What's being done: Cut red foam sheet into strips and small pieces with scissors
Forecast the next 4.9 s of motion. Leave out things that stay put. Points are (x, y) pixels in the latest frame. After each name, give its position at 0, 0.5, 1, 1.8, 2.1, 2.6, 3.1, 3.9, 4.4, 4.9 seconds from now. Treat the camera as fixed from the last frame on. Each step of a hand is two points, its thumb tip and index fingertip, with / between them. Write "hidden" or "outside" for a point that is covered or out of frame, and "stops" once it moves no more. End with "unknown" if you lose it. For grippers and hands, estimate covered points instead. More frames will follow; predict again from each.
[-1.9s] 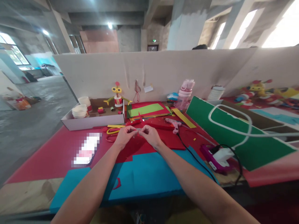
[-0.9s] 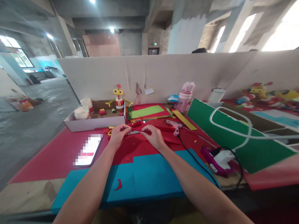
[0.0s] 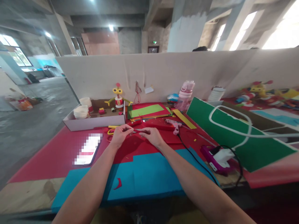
left hand: (134, 129)/(132, 131) (136, 130)/(135, 131) (138, 131)/(137, 132) (133, 127)/(134, 126) (137, 129)/(137, 129) (136, 128)/(135, 129) (140, 131)/(138, 133) (132, 127)/(132, 127) stops

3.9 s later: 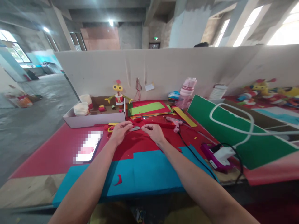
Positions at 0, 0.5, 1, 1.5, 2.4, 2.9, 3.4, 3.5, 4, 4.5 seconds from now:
left hand: (133, 125)/(133, 124) (134, 125)/(134, 124) (134, 124)/(133, 124) (135, 125)/(135, 125) (139, 128)/(137, 130) (124, 119)/(124, 121) (135, 125)/(135, 126) (134, 124)/(133, 126) (133, 123)/(132, 125) (139, 129)/(137, 130)

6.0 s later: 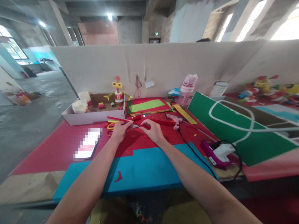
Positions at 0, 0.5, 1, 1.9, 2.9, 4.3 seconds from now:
left hand: (133, 122)/(132, 122) (133, 121)/(132, 123) (134, 122)/(134, 124) (127, 118)/(126, 121) (132, 121)/(131, 124) (135, 123)/(133, 126)

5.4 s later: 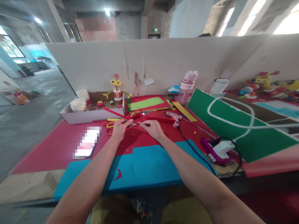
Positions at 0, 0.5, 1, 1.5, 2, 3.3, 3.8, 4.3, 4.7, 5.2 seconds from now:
long red foam strip: (126, 119) (125, 119) (120, 117) (120, 118) (119, 118) (122, 119) (121, 119) (124, 119) (124, 120) (122, 117)
left hand: (133, 120)/(131, 123) (136, 122)/(135, 127) (130, 118)/(129, 122) (131, 118)/(130, 121) (130, 119)/(130, 122) (134, 121)/(133, 125) (134, 121)/(133, 125) (137, 122)/(135, 127) (137, 123)/(135, 128) (134, 120)/(133, 124)

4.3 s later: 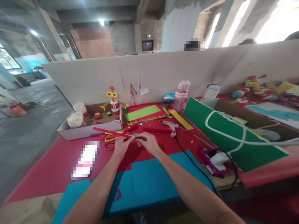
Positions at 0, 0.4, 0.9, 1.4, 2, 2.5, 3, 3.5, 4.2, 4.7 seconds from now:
long red foam strip: (121, 134) (122, 135) (119, 132) (117, 132) (116, 132) (115, 132) (116, 131) (118, 130) (118, 132) (141, 135)
left hand: (134, 137)/(133, 141) (135, 138)/(133, 142) (131, 135)/(131, 139) (133, 136)/(132, 140) (130, 135)/(129, 138) (135, 138)/(135, 141) (127, 134)/(126, 137) (132, 136)/(131, 140) (121, 131)/(120, 133) (141, 141)/(139, 144)
right hand: (136, 139)/(135, 138) (136, 139)/(136, 141) (138, 138)/(138, 140) (138, 139)/(137, 141) (139, 136)/(138, 135) (136, 138)/(136, 142) (138, 140)/(140, 143) (135, 139)/(135, 143) (140, 136)/(140, 140) (138, 133)/(132, 135)

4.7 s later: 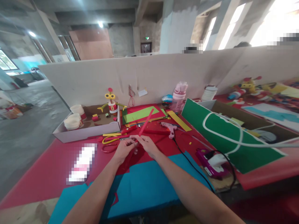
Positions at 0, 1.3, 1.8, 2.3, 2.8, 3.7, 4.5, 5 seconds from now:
long red foam strip: (139, 137) (139, 147) (140, 148) (138, 139) (139, 137) (148, 128) (153, 130) (159, 127)
left hand: (139, 143)/(137, 146) (140, 150)/(139, 153) (141, 152)/(139, 155) (139, 144)/(138, 148) (140, 146)/(140, 149) (140, 145)/(139, 150) (136, 145)/(132, 153) (129, 147)/(129, 152)
right hand: (136, 135)/(130, 137) (154, 124)/(149, 127) (162, 119)/(159, 121) (137, 135)/(136, 138) (139, 134)/(137, 138) (143, 130)/(141, 133) (153, 125)/(151, 128) (164, 120)/(161, 122)

